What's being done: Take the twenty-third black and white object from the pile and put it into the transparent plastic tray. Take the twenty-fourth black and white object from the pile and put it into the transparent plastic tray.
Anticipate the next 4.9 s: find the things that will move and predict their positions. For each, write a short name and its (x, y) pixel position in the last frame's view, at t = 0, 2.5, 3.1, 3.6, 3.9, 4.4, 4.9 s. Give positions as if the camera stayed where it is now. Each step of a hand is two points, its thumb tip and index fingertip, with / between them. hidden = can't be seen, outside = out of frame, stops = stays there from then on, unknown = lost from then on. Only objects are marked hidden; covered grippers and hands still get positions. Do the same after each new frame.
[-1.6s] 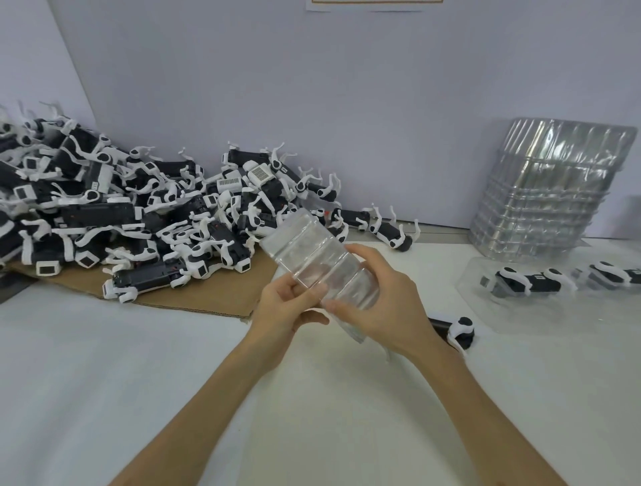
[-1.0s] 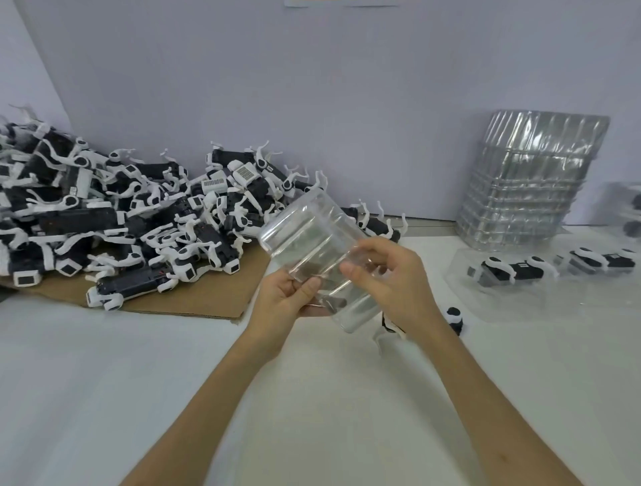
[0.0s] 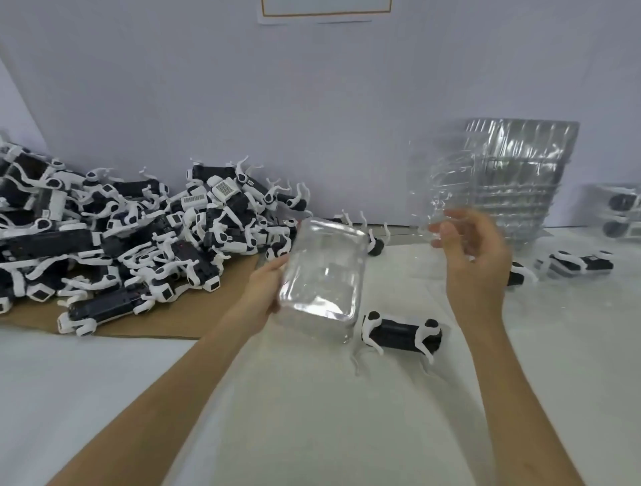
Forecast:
black and white robot dog toy: (401, 336) (409, 269) (377, 243) (293, 288) (264, 275) (275, 290) (274, 220)
clear plastic tray: (443, 192) (305, 323) (344, 341) (360, 368) (374, 378) (356, 366) (356, 356)
clear plastic tray: (322, 276) (404, 245) stops
left hand: (289, 275)/(299, 258) (288, 331)/(298, 317) (304, 318)/(328, 302) (358, 347)/(356, 342) (367, 357)/(368, 349) (362, 356)/(367, 342) (297, 297)/(274, 274)
right hand: (446, 222)/(445, 211) (419, 279)/(405, 269) (405, 252)/(400, 231) (345, 249)/(347, 241) (287, 281)/(292, 251) (254, 305)/(260, 278) (311, 193)/(320, 197)

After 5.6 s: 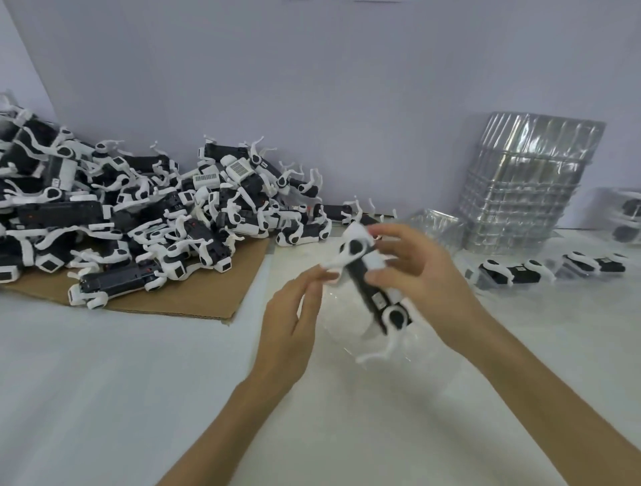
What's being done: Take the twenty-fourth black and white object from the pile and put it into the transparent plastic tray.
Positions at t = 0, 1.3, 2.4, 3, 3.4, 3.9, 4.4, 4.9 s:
black and white robot dog toy: (374, 284) (374, 306) (371, 294) (363, 286) (378, 290) (426, 285) (474, 270) (601, 269)
clear plastic tray: (381, 326) (377, 321) (365, 309) (356, 291) (373, 306) (419, 300) (474, 284) (601, 284)
robot dog toy in clear tray: (513, 274) (513, 274) (513, 274) (513, 274) (513, 274) (513, 274) (513, 274) outside
robot dog toy in clear tray: (593, 264) (593, 264) (593, 264) (593, 264) (593, 264) (593, 264) (593, 264) outside
left hand: (319, 282)/(336, 267) (346, 312)/(336, 305) (335, 318)/(312, 280) (326, 318)/(294, 270) (317, 293)/(310, 272) (330, 314)/(340, 282) (323, 314)/(334, 295) (324, 313)/(335, 296)
right hand: (367, 278)/(363, 234) (382, 293)/(370, 296) (402, 296)/(407, 254) (388, 290)/(406, 265) (418, 277)/(414, 277) (362, 319)/(343, 290) (398, 303)/(388, 289) (501, 296)/(509, 276)

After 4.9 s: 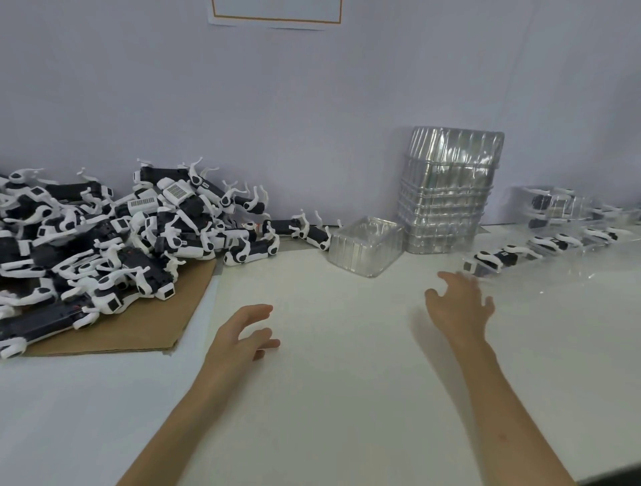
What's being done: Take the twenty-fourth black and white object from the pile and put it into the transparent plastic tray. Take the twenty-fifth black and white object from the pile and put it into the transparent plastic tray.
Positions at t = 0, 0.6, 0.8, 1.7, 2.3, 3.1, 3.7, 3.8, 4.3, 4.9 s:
clear plastic tray: (367, 246) (362, 244) (356, 260) (282, 290) (282, 288) (276, 288) (265, 290) (265, 289) (277, 285) (278, 291)
robot dog toy in clear tray: (556, 243) (521, 247) stops
left hand: (267, 329)/(277, 311) (261, 333)/(274, 320) (268, 335)/(282, 328) (248, 289)/(267, 286) (269, 317)/(280, 305) (270, 315)/(279, 311) (264, 316)/(268, 311) (265, 314)/(268, 312) (264, 303)/(278, 298) (261, 302)/(287, 298)
right hand: (433, 292)/(440, 273) (362, 261)/(367, 240) (345, 262)/(351, 259) (288, 313)/(299, 291) (297, 290)/(297, 282) (296, 304)/(299, 291) (293, 309)/(291, 298) (292, 309)/(291, 297) (305, 295)/(298, 290) (313, 289)/(295, 289)

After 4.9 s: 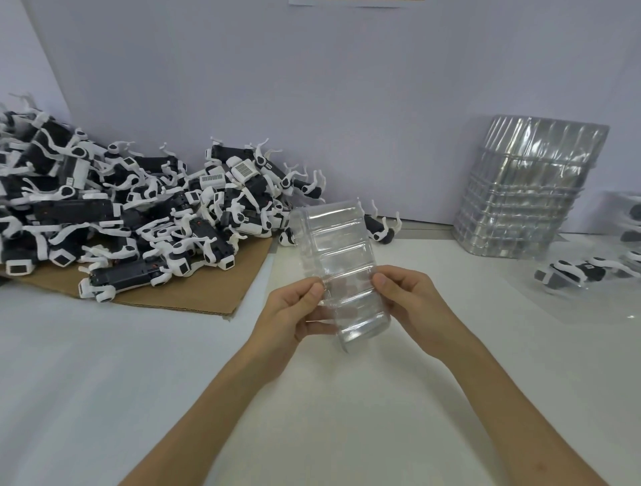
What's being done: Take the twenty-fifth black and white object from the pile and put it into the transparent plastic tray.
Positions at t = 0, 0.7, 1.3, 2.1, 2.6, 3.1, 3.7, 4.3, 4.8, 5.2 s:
clear plastic tray: (340, 274) (336, 273) (324, 271) (333, 263) (337, 291) (315, 251) (288, 243) (327, 275) (335, 281) (326, 279)
clear plastic tray: hidden hidden (333, 264) (341, 256) (441, 226) (363, 286) (363, 297) (435, 280) (438, 257) (439, 239)
left hand: (322, 283)/(347, 282) (322, 287)/(335, 284) (329, 291)/(333, 298) (334, 293)/(343, 289) (311, 292)/(319, 298) (325, 278)/(332, 272) (251, 250)/(259, 253) (279, 262)/(287, 264) (284, 265)/(293, 268) (292, 269)/(299, 275)
right hand: (373, 276)/(355, 274) (361, 275)/(350, 275) (332, 312)/(347, 255) (350, 297)/(373, 235) (424, 265)/(468, 215) (350, 287)/(352, 236) (375, 309)/(376, 306) (420, 289)/(407, 276) (429, 285)/(417, 283) (416, 274)/(402, 273)

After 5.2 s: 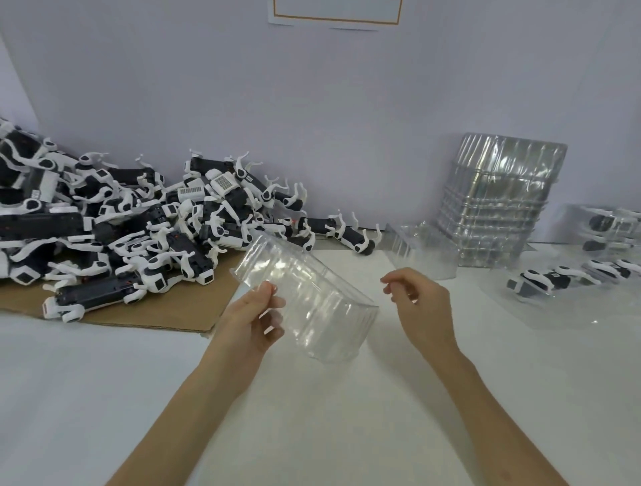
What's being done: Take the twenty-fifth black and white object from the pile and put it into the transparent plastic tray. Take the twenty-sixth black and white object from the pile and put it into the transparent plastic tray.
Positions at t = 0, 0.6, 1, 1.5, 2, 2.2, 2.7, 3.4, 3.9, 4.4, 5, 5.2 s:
clear plastic tray: (306, 296) (305, 290) (303, 310) (309, 325) (297, 316) (301, 322) (321, 331) (321, 331) (321, 331) (334, 337) (334, 342) (333, 344)
clear plastic tray: hidden (316, 287) (418, 237) (455, 193) (421, 239) stops
black and white robot dog toy: (356, 238) (356, 238) (356, 238) (356, 238) (356, 238) (356, 238) (356, 238) (357, 242) (418, 241) (374, 252) (334, 291) (338, 293)
left hand: (271, 285)/(279, 290) (284, 288)/(297, 298) (267, 289)/(276, 301) (273, 301)/(276, 307) (248, 293)/(261, 303) (252, 305)/(258, 301) (266, 296)/(253, 280) (280, 317)/(287, 302) (285, 317)/(292, 303) (290, 315)/(299, 291) (289, 319)/(298, 289) (287, 323)/(298, 289)
right hand: (395, 286)/(381, 286) (339, 295)/(338, 310) (438, 250)/(421, 260) (439, 224)/(455, 199) (337, 243)/(337, 247) (344, 277)/(322, 263) (333, 265)/(321, 252) (362, 257)/(358, 245) (432, 252)/(410, 235) (373, 267)/(380, 248) (338, 298)/(330, 285) (342, 297)/(333, 284)

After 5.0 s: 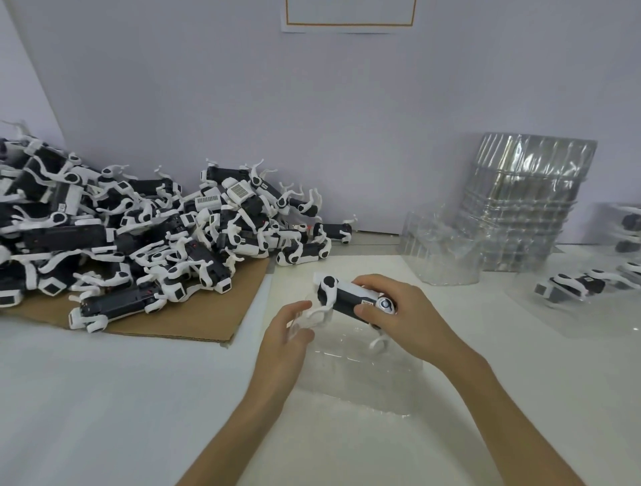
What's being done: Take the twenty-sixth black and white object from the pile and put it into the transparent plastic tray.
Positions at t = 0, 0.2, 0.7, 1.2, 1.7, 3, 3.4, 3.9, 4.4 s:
clear plastic tray: (359, 356) (357, 357) (348, 353) (349, 356) (361, 356) (352, 338) (345, 297) (338, 302) (349, 333)
black and white robot dog toy: (355, 300) (359, 303) (349, 316) (355, 324) (357, 324) (353, 322) (345, 290) (338, 293) (355, 317)
left hand: (309, 329)/(317, 298) (307, 333)/(317, 298) (306, 330)/(314, 300) (310, 328)/(322, 305) (308, 332)/(327, 306) (312, 313)/(301, 297) (327, 308)/(291, 276) (314, 314)/(271, 283) (318, 316)/(306, 293)
right hand: (359, 307)/(351, 294) (363, 306)/(354, 293) (358, 318)/(346, 300) (366, 322)/(348, 307) (371, 323)/(353, 315) (398, 283)/(391, 312) (381, 295)/(392, 248) (369, 302)/(386, 265) (393, 292)/(396, 270)

